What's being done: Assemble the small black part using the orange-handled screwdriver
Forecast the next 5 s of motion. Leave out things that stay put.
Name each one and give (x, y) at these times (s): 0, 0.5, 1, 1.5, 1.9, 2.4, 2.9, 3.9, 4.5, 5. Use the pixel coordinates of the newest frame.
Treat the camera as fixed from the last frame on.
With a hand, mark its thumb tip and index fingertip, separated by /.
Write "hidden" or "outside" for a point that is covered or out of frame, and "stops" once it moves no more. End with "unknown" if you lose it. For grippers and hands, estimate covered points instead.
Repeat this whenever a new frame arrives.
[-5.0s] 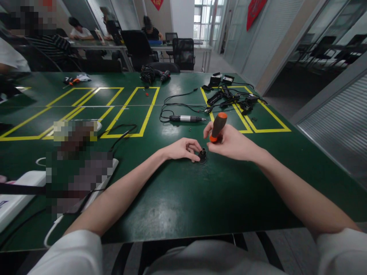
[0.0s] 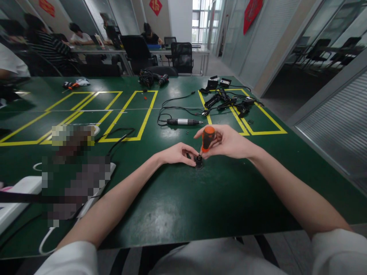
orange-handled screwdriver: (207, 141) (205, 139) (207, 136) (213, 133) (212, 133) (212, 132) (215, 133) (214, 132) (217, 134) (219, 133)
left hand: (196, 168)/(200, 161) (196, 168)/(200, 161) (196, 168)/(199, 160) (198, 164)/(197, 156) (199, 163)/(198, 154) (198, 162)/(198, 156) (198, 162)/(194, 157) (198, 161)/(197, 155) (198, 163)/(193, 156) (199, 163)/(200, 153)
right hand: (203, 161)/(196, 141) (200, 158)/(202, 150) (201, 155)/(197, 150) (207, 150)/(201, 145) (206, 148)/(202, 141) (205, 146)/(202, 141) (204, 145)/(203, 141) (204, 146)/(205, 147) (203, 144)/(202, 143) (201, 143)/(204, 141)

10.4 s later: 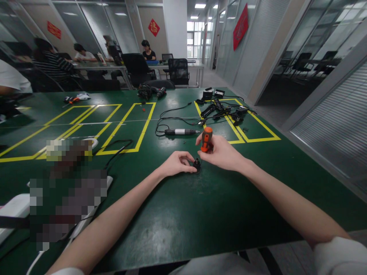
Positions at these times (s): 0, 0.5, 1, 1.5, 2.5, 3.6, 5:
orange-handled screwdriver: (206, 141) (209, 141) (209, 143) (204, 140) (214, 145) (210, 140) (206, 143)
right hand: (202, 154)/(198, 147) (203, 153)/(200, 148) (202, 154)/(200, 153) (200, 153)/(199, 152) (201, 157)/(207, 155) (205, 152)/(203, 153) (201, 155)/(203, 157)

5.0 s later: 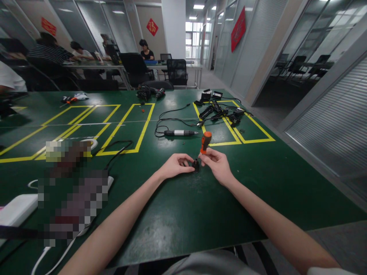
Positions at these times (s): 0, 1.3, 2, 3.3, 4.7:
right hand: (199, 155)/(201, 158) (201, 155)/(201, 154) (201, 156)/(203, 155) (201, 157)/(202, 157) (204, 153)/(203, 149)

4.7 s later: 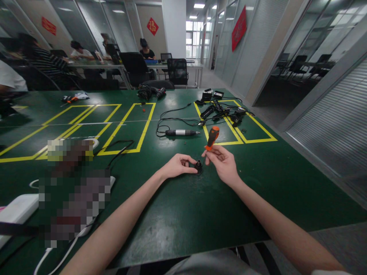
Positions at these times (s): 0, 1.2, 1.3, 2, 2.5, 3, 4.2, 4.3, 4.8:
right hand: (206, 153)/(205, 148) (204, 156)/(206, 155) (206, 155)/(206, 152) (204, 157)/(207, 151) (206, 156)/(206, 153) (205, 155)/(205, 153) (205, 157)/(208, 154) (204, 156)/(207, 156) (204, 157)/(206, 157)

